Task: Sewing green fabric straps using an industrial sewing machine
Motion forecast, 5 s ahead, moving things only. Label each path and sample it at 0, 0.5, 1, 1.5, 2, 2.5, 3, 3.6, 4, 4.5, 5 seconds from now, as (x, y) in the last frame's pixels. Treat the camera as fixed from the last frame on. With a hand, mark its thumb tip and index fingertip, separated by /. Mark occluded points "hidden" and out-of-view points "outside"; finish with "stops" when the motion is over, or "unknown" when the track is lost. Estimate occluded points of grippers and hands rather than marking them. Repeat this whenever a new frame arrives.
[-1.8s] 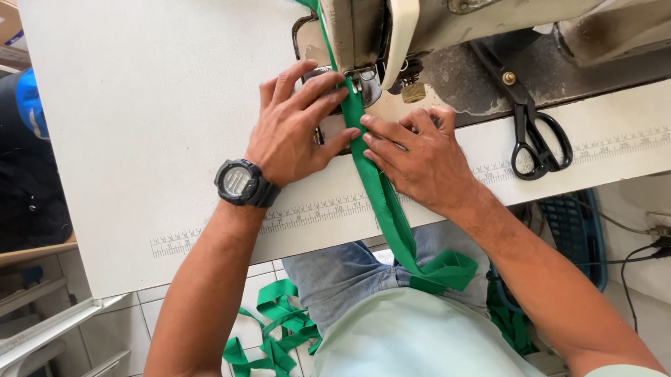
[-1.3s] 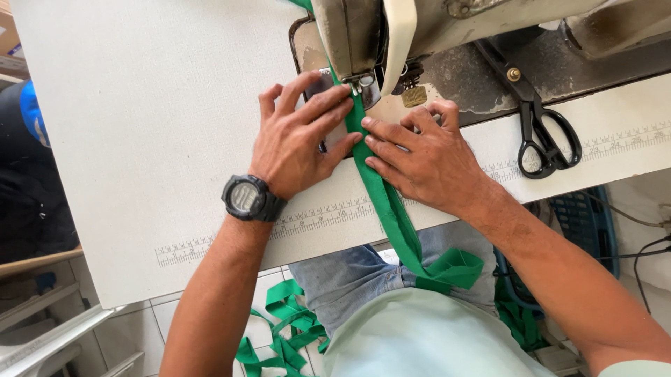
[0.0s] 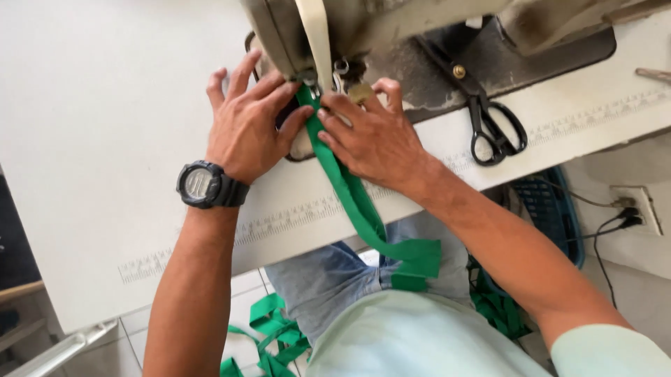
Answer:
long green fabric strap: (316, 128) (335, 149) (356, 171) (336, 138) (326, 146) (325, 152) (315, 140) (312, 134) (324, 145) (337, 144) (340, 143)
left hand: (307, 108)/(297, 87) (315, 200)/(316, 183) (345, 143)/(348, 146) (346, 169)/(336, 152) (318, 136)/(315, 119) (351, 216)/(327, 212) (335, 201)/(324, 201) (396, 288)/(357, 253) (284, 142)/(306, 143) (329, 124)/(334, 120) (334, 121)/(337, 118)
right hand: (319, 130)/(323, 113) (360, 251)/(384, 224) (372, 238)/(371, 221) (366, 236)/(364, 215) (340, 240)/(336, 214) (368, 211)/(358, 200) (338, 190)/(335, 176) (333, 198)/(339, 165) (328, 220)/(346, 188) (347, 190)/(349, 186) (348, 178)/(364, 158)

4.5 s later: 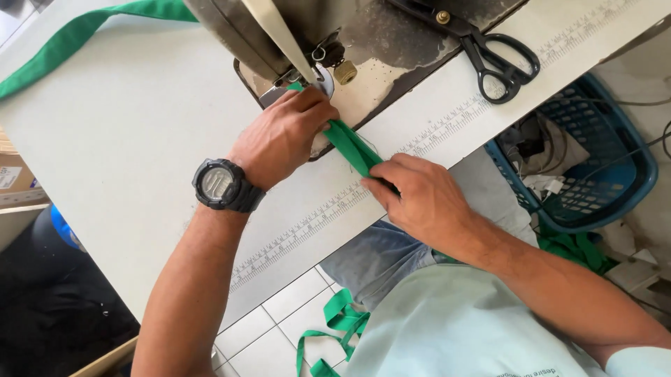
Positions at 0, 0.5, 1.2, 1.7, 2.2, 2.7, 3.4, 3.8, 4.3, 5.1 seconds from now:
long green fabric strap: (344, 139) (347, 138) (343, 133) (342, 131) (340, 128) (332, 126) (325, 116) (322, 122) (333, 130) (325, 133)
left hand: (331, 124)/(334, 119) (335, 120)/(337, 115) (329, 116)/(337, 114) (329, 116)/(335, 115) (327, 112)/(330, 111) (326, 113)/(329, 110) (329, 119)/(314, 106) (317, 132)/(310, 104) (333, 155)/(317, 112) (326, 162)/(309, 116)
right hand: (368, 179)/(368, 175) (364, 168)/(373, 144) (359, 148)/(358, 142) (361, 152)/(363, 150) (342, 138)/(355, 121) (331, 120)/(338, 122) (339, 118)/(352, 132) (339, 126)/(342, 146) (339, 124)/(350, 142) (336, 136)/(337, 141)

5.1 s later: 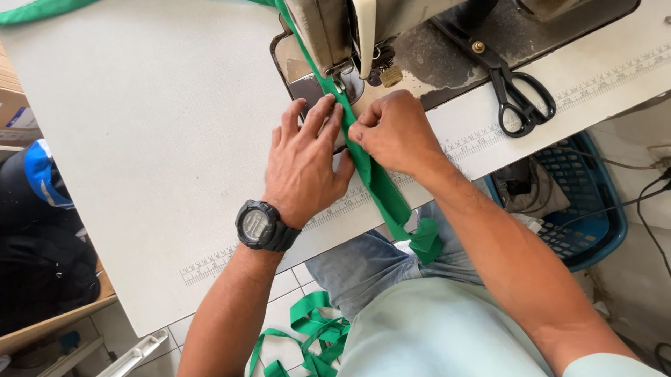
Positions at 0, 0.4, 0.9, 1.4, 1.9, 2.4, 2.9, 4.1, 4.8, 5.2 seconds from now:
long green fabric strap: (349, 128) (350, 128) (352, 133) (351, 123) (353, 122) (346, 112) (355, 119) (349, 110) (351, 118) (352, 120)
left hand: (344, 156)/(339, 108) (345, 159)/(341, 108) (346, 165)/(345, 108) (348, 163)/(347, 106) (378, 176)/(349, 111) (374, 140)/(348, 115) (365, 135)/(358, 127) (360, 137)/(358, 134) (369, 139)/(363, 135) (383, 170)/(364, 138)
right hand: (358, 134)/(357, 139) (358, 134)/(360, 138) (358, 127)/(359, 134) (361, 131)/(367, 142) (359, 128)/(366, 139) (355, 124)/(378, 132) (385, 135)/(381, 129) (374, 170)/(378, 158) (384, 180)/(387, 168) (380, 129)/(360, 127)

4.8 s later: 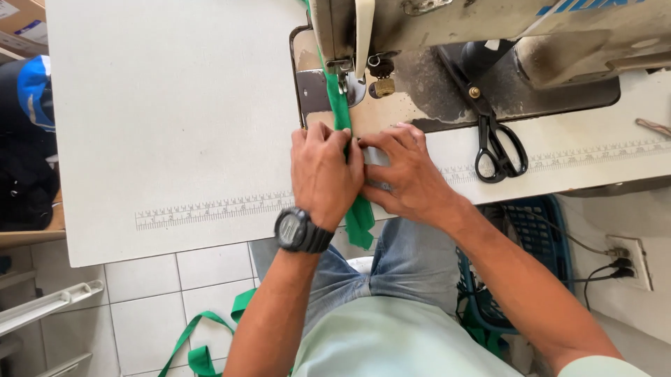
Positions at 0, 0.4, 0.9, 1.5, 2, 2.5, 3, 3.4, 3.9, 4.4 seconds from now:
left hand: (352, 142)/(349, 137) (355, 171)/(347, 139) (332, 152)/(340, 126) (335, 79)/(322, 91) (322, 70)/(321, 77) (324, 67)/(317, 70) (325, 68)/(316, 59) (337, 106)/(333, 90) (340, 112)/(336, 87) (338, 107)/(335, 81)
right hand: (355, 183)/(362, 173) (365, 137)/(348, 129) (356, 144)/(349, 135) (341, 148)/(345, 132) (340, 145)/(343, 133) (340, 143)/(344, 133) (342, 147)/(346, 135) (344, 145)/(346, 133) (343, 142)/(344, 129) (341, 136)/(344, 122)

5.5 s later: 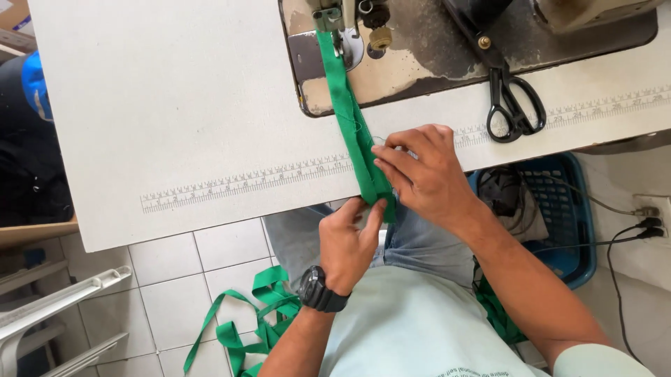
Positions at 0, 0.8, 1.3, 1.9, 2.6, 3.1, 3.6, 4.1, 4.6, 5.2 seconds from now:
long green fabric strap: (347, 113) (344, 117) (347, 118) (351, 128) (350, 130) (352, 128) (352, 125) (355, 123) (349, 124) (350, 127)
left hand: (382, 203)/(377, 203) (382, 237)/(360, 241) (400, 250)/(372, 252) (312, 126)/(357, 106) (347, 115)/(345, 113) (350, 112)/(349, 111) (358, 109)/(352, 106) (367, 105)/(359, 101) (351, 107)/(351, 93) (348, 113)/(350, 98)
right hand: (377, 159)/(374, 153) (361, 178)/(366, 168) (349, 197)/(371, 165) (355, 193)/(363, 171) (364, 191)/(369, 169) (364, 190)/(369, 168) (362, 188)/(365, 164) (364, 189)/(367, 163) (357, 193)/(363, 165) (359, 192)/(361, 166)

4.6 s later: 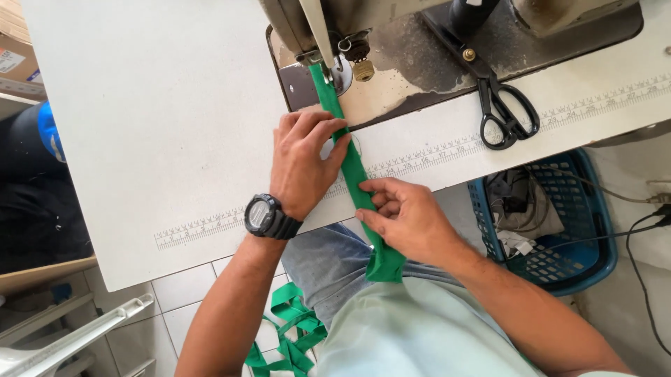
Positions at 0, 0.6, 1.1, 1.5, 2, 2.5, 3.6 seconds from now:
long green fabric strap: (347, 152) (349, 155) (331, 126) (329, 119) (330, 120) (333, 121) (333, 129)
left hand: (348, 136)/(346, 124) (345, 143)/(345, 129) (345, 159)/(347, 144) (351, 163)/(346, 152) (329, 129)/(319, 101) (303, 57)/(304, 77) (328, 120)/(323, 112)
right hand: (362, 216)/(366, 188) (363, 217)/(363, 190) (351, 128)/(348, 127) (338, 135)/(343, 129) (338, 148)/(343, 132) (340, 148)/(341, 133) (342, 151)/(342, 141)

